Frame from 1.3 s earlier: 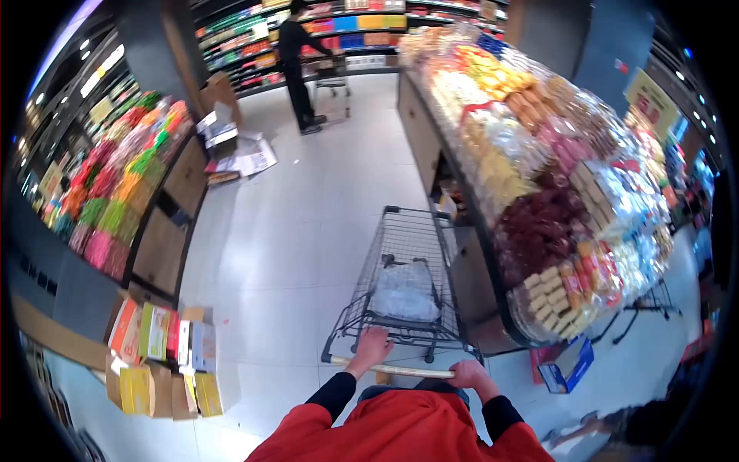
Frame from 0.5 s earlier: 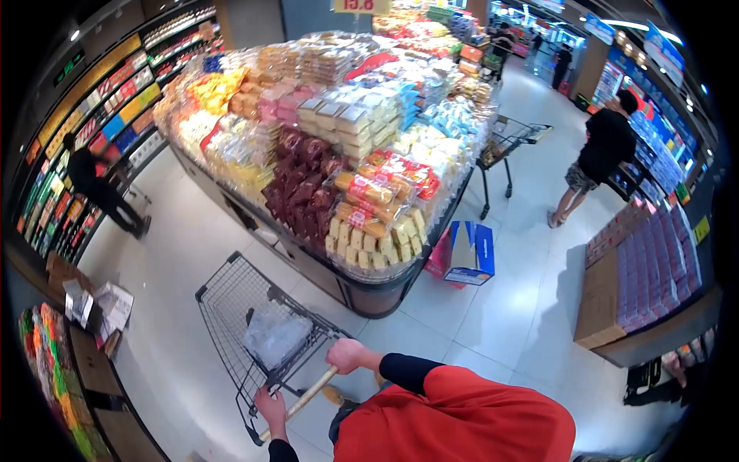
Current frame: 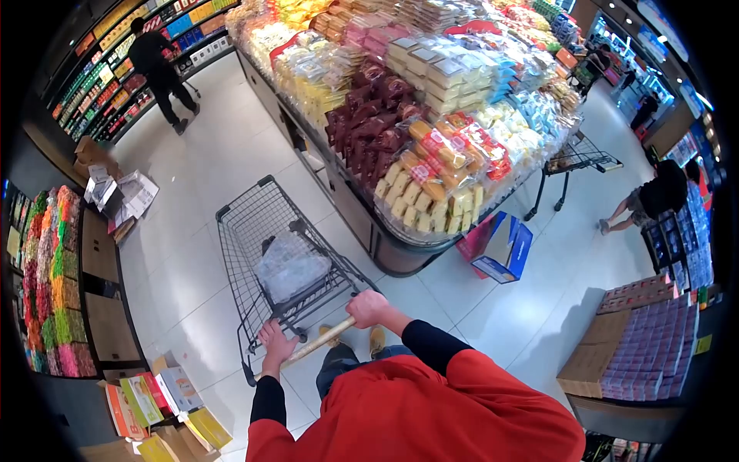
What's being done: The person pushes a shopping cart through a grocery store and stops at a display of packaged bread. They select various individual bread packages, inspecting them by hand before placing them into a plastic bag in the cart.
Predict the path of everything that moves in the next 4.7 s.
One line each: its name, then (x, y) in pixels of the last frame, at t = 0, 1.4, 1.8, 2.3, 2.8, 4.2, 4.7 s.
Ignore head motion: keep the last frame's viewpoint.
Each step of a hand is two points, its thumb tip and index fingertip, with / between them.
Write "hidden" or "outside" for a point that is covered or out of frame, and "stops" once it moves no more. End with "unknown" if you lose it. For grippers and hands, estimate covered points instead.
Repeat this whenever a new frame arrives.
wire shopping cart: (286, 268) (275, 245) (272, 239) (268, 242) (270, 246) (271, 230) (271, 230)
clear plastic bag: hidden hidden hidden hidden (276, 242) (229, 252) (294, 243)
left hand: (299, 339)/(276, 319) (270, 304)/(256, 289) (259, 321)/(250, 307) (257, 318)/(250, 304) (256, 326)/(256, 312) (249, 284)/(253, 281) (273, 259)/(275, 256)
right hand: (356, 320)/(360, 315) (332, 294)/(330, 285) (352, 284)/(347, 275) (289, 231)/(290, 228) (294, 244)/(292, 242) (252, 305)/(254, 293) (341, 243)/(340, 229)

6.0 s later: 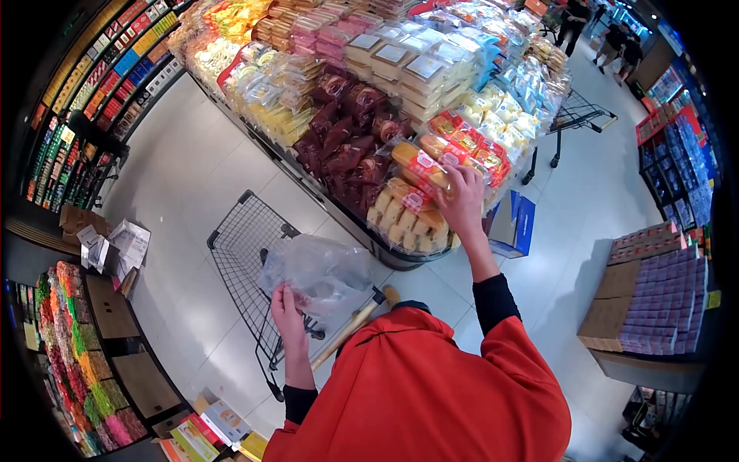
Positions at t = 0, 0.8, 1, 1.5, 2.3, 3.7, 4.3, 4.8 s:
clear plastic bag: (321, 275) (321, 271) (327, 265) (301, 274) (318, 306) (306, 291) (314, 290) (287, 287)
long bread roll with red label: (423, 166) (348, 289) (351, 290) (350, 294) (321, 288) (306, 290) (318, 290) (305, 286)
dark red bread package: hidden hidden hidden hidden (352, 202) (370, 172) (366, 177) (296, 272)
left hand: (289, 289)/(290, 282) (290, 269)/(301, 268) (286, 276)/(295, 265) (286, 299)/(288, 283) (310, 326)/(311, 312) (266, 305)/(271, 298) (264, 288)/(272, 285) (254, 280)/(264, 273)
right hand: (440, 190)/(447, 166) (379, 309)/(359, 285) (381, 308)/(360, 288) (367, 309)/(353, 287) (318, 299)/(311, 295) (380, 184)/(367, 169) (387, 187)/(380, 166) (316, 283)/(310, 266)

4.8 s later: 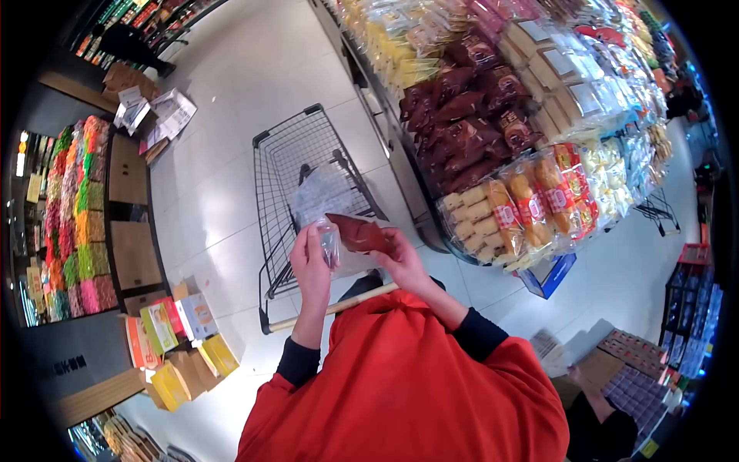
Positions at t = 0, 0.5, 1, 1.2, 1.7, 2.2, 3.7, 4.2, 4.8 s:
wire shopping cart: (314, 202) (314, 202) (314, 202) (314, 202) (314, 202) (303, 178) (284, 156) (280, 147) (265, 137)
clear plastic bag: (344, 248) (326, 229) (313, 229) (305, 221) (305, 206) (306, 183) (284, 154) stops
long bread roll with red label: (349, 242) (324, 230) (302, 218) (295, 212) (289, 198) hidden hidden hidden hidden
dark red bread package: (359, 233) (330, 238) (310, 237) (287, 220) (291, 203) hidden hidden hidden hidden
clear pack of golden pastry: hidden hidden hidden hidden hidden (460, 33) (460, 33) (464, 37) (421, 44)
left hand: (311, 228)/(324, 222) (277, 218)/(293, 214) (267, 225)/(280, 219) (263, 224)/(274, 217) (265, 201)/(274, 197) (300, 182)/(303, 186) (318, 159)/(312, 170) (317, 157)/(310, 167) (303, 121)/(306, 116)
right hand: (375, 253)/(376, 232) (339, 248)/(332, 232) (318, 247)/(307, 233) (311, 245)/(300, 231) (328, 232)/(326, 220) (340, 236)/(348, 237) (368, 51)/(370, 45) (443, 22)/(453, 4) (407, 13)/(410, 11)

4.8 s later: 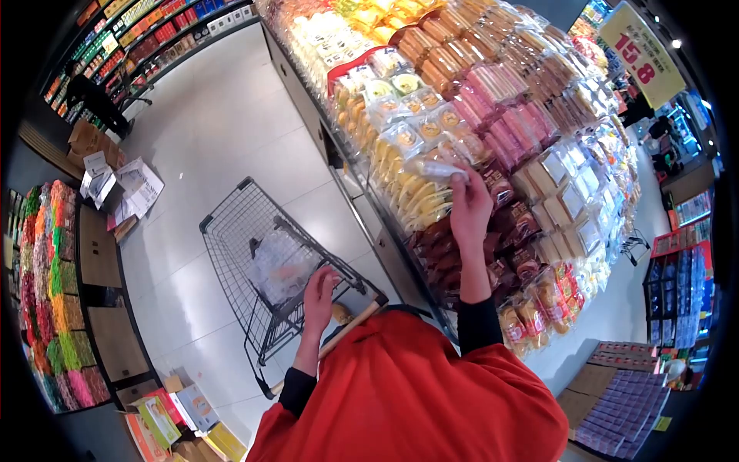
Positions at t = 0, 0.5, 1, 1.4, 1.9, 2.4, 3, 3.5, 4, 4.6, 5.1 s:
wire shopping cart: (277, 271) (277, 271) (277, 271) (277, 271) (277, 271) (277, 271) (262, 266) (266, 256) (278, 228) (279, 200) (254, 192)
clear pack of golden pastry: (436, 170) (355, 246) (336, 261) (344, 268) (332, 271) (310, 273) (277, 283) (290, 281) (253, 216) stops
left hand: (330, 279)/(329, 269) (326, 254)/(322, 238) (302, 256)/(311, 252) (318, 269)/(320, 269) (302, 280)/(297, 267) (281, 284)/(281, 282) (265, 286)/(264, 289) (286, 292)/(286, 294) (284, 271)/(279, 264) (272, 243)/(276, 252) (257, 232)/(258, 240)
right hand: (456, 177)/(456, 168) (370, 240)/(365, 234) (357, 254)/(350, 248) (366, 242)/(331, 266) (340, 266)/(332, 248) (338, 277)/(335, 267) (356, 309)/(361, 309) (362, 317)/(368, 321) (358, 285)/(366, 289) (330, 225)/(340, 229) (349, 131)/(356, 115)

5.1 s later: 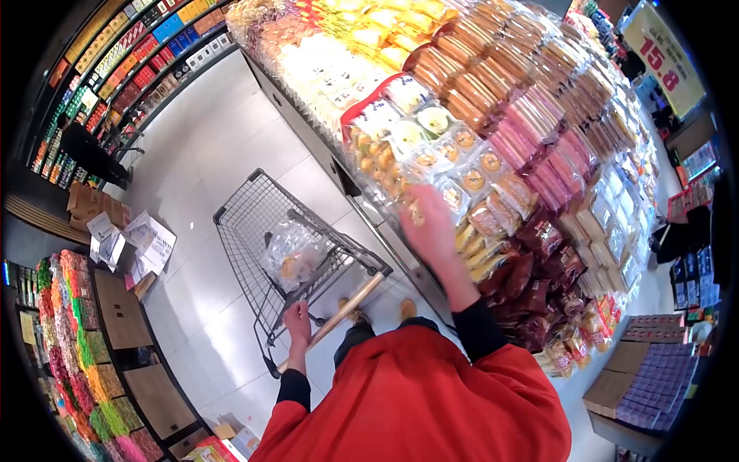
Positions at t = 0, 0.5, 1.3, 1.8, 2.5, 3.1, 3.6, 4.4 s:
wire shopping cart: (289, 256) (275, 253) (260, 248) (260, 248) (251, 245) (259, 234) (265, 221) (258, 227)
pale packet with round cake: (425, 162) (425, 164) (305, 248) (311, 284) (277, 264) (282, 254) (264, 236) (264, 236)
left hand: (304, 303)/(306, 309) (300, 300)/(300, 303) (289, 257)/(285, 244) (310, 298)/(301, 293) (273, 267)/(271, 273) (280, 257)/(278, 262) (267, 255)/(266, 254) (311, 275)/(304, 260)
right hand: (402, 212)/(409, 193) (420, 177)/(438, 149) (312, 259)/(310, 223) (320, 278)/(304, 266) (331, 278)/(331, 275) (339, 275)/(338, 274) (334, 270)/(337, 269) (396, 143)/(420, 124)

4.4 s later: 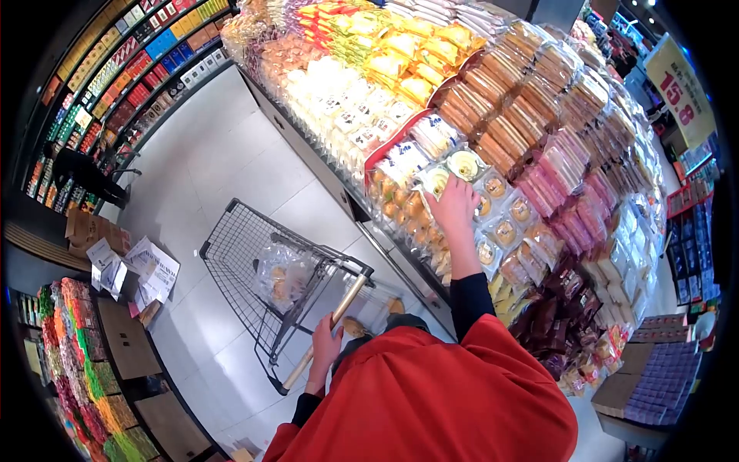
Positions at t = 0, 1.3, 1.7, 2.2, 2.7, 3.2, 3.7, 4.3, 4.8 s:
wire shopping cart: (277, 277) (258, 284) (258, 284) (258, 284) (240, 276) (241, 261) (242, 235) (254, 221) (247, 230)
green swirl cake packet: (436, 182) (323, 288) (326, 291) (322, 291) (266, 285) (274, 288) (265, 276) (247, 251) (247, 251)
left hand: (341, 329)/(332, 314) (293, 287)/(299, 277) (294, 289)/(302, 284) (300, 297)/(304, 291) (262, 293)/(264, 294) (269, 291)/(271, 295) (266, 285)/(267, 287) (279, 282)/(276, 274) (272, 278)/(271, 271)
right hand: (428, 196)/(453, 175) (328, 283)/(328, 245) (333, 271)/(326, 272) (327, 282)/(323, 271) (322, 294)/(325, 288) (322, 288)/(323, 288) (318, 279)/(319, 278) (298, 239)/(300, 238) (399, 169)/(418, 149)

